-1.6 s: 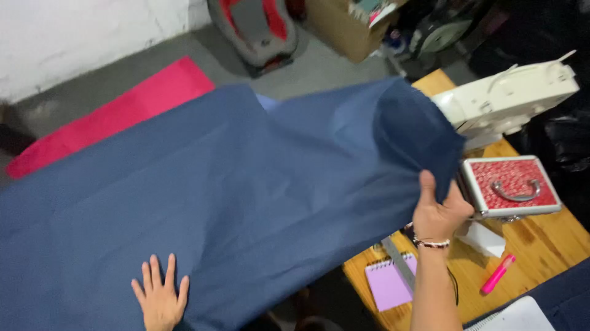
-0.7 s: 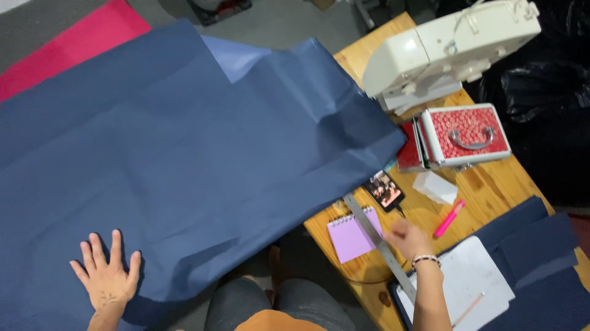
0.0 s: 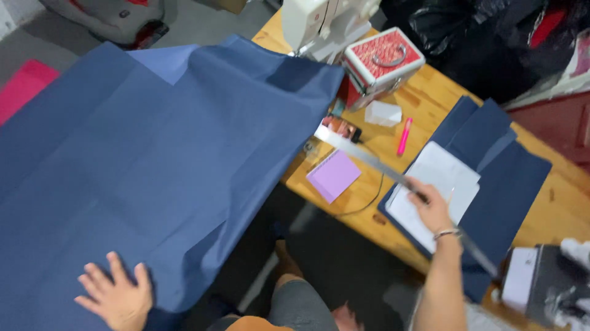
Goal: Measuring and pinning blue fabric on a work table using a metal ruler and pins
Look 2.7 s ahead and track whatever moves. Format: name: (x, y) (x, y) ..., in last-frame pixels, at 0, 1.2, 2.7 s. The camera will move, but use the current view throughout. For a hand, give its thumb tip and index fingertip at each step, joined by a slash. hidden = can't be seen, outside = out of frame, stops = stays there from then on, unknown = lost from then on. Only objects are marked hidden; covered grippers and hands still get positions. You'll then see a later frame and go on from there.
large blue fabric sheet: (147, 179) (56, 246) (44, 293)
long metal ruler: (410, 186) hidden (99, 264)
left hand: (139, 267)/(110, 256) (141, 269)/(108, 257) (161, 275)/(119, 259)
right hand: (410, 196)/(410, 179) (516, 205)/(533, 194) (197, 251)/(192, 241)

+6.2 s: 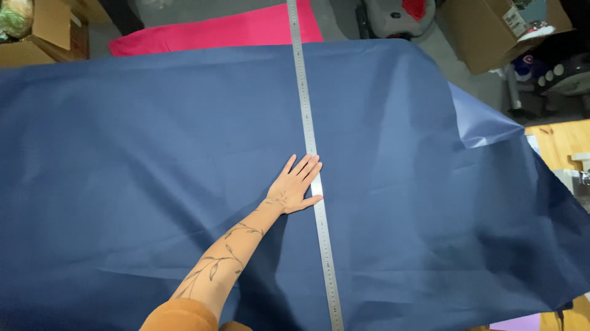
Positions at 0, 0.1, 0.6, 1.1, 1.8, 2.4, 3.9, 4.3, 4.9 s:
long metal ruler: (312, 156) (312, 157) (309, 151) (312, 166) (311, 149) (306, 144) stops
left hand: (323, 199)/(321, 164) (323, 199)/(321, 164) (323, 199)/(321, 164) (314, 200)/(298, 168) (240, 214)/(218, 189) (204, 266)/(193, 245) (137, 317)/(139, 318) (135, 319)/(134, 322) (123, 318)/(125, 324)

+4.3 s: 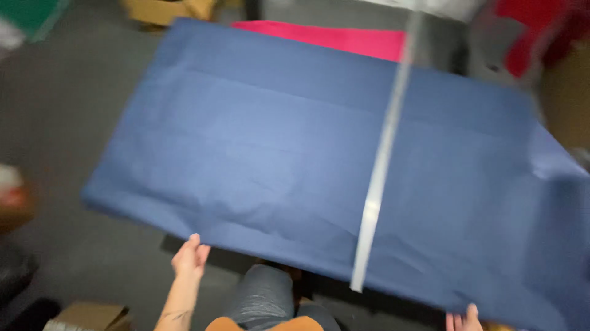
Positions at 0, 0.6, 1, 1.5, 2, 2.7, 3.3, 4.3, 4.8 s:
large blue fabric sheet: (332, 170) (332, 159) (336, 161) (332, 169) (356, 155) (356, 155) (287, 125) (275, 89) (276, 99)
long metal ruler: (386, 147) (386, 147) (386, 147) (386, 147) (376, 141) (316, 100) (320, 111) stops
left hand: (197, 236)/(194, 239) (188, 231)/(187, 237) (193, 234)/(190, 237) (200, 235)/(200, 237) (212, 242)/(214, 240) (118, 155)/(125, 155) (131, 91)/(135, 95) (197, 34)/(198, 41) (203, 18)/(212, 17)
right hand: (470, 301)/(466, 305) (485, 320)/(488, 327) (486, 319)/(488, 325) (436, 264)/(450, 265) (343, 207)/(355, 204) (246, 175)/(256, 177) (173, 155)/(190, 149) (145, 111)/(148, 139) (152, 137)/(150, 160)

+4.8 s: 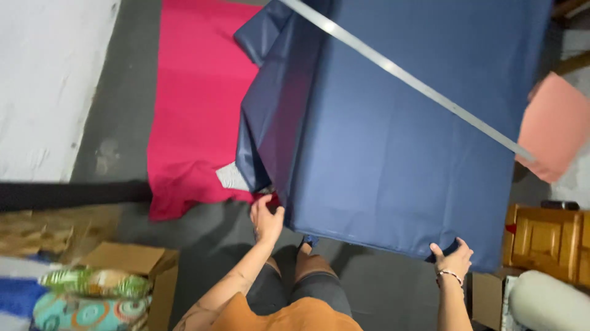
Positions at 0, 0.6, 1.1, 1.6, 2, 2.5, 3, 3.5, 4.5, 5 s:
large blue fabric sheet: (406, 106) (420, 93) (439, 67) (439, 67) (439, 67) (422, 55) (420, 51) (404, 65) (427, 96) (434, 136)
long metal ruler: (392, 69) (392, 69) (387, 72) (359, 123) (343, 168) (334, 172) (325, 176) (348, 181) (363, 176) (374, 175)
left hand: (283, 208)/(277, 198) (374, 206)/(381, 180) (374, 207)/(383, 179) (373, 206)/(380, 179) (377, 206)/(389, 179) unknown
right hand: (431, 244)/(458, 240) (428, 239)/(454, 238) (429, 105)/(441, 90) (416, 158)/(417, 140) (421, 191)/(423, 177) (531, 91)/(523, 99) (536, 60)/(527, 76) (560, 65)/(553, 77) (515, 216)/(525, 214) (541, 221)/(536, 210)

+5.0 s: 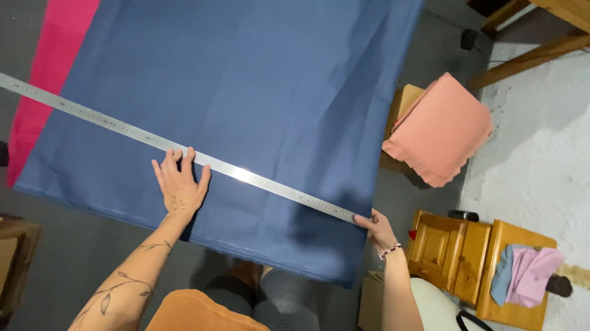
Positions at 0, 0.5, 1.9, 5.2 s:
long metal ruler: (175, 149) (173, 153) (171, 163) (188, 161)
left hand: (207, 166)/(192, 152) (217, 165)/(190, 160) (190, 169)/(175, 155) (191, 170)/(167, 148)
right hand: (354, 217)/(357, 205) (367, 215)/(369, 213) unknown

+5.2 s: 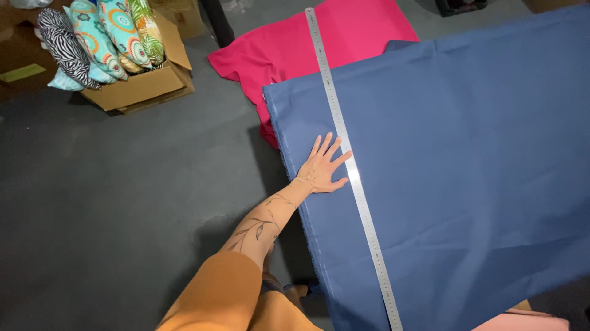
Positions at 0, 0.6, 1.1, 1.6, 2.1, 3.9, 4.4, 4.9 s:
large blue fabric sheet: hidden hidden hidden (397, 182) (387, 185) hidden hidden (439, 156)
long metal ruler: (353, 172) (347, 171) (346, 175) (343, 162) (342, 160) (335, 131) (333, 122) (344, 152)
left hand: (346, 178)/(353, 152) (353, 178)/(342, 149) (346, 178)/(337, 151) (356, 177)/(344, 150) (356, 176)/(345, 152) (351, 176)/(338, 135) stops

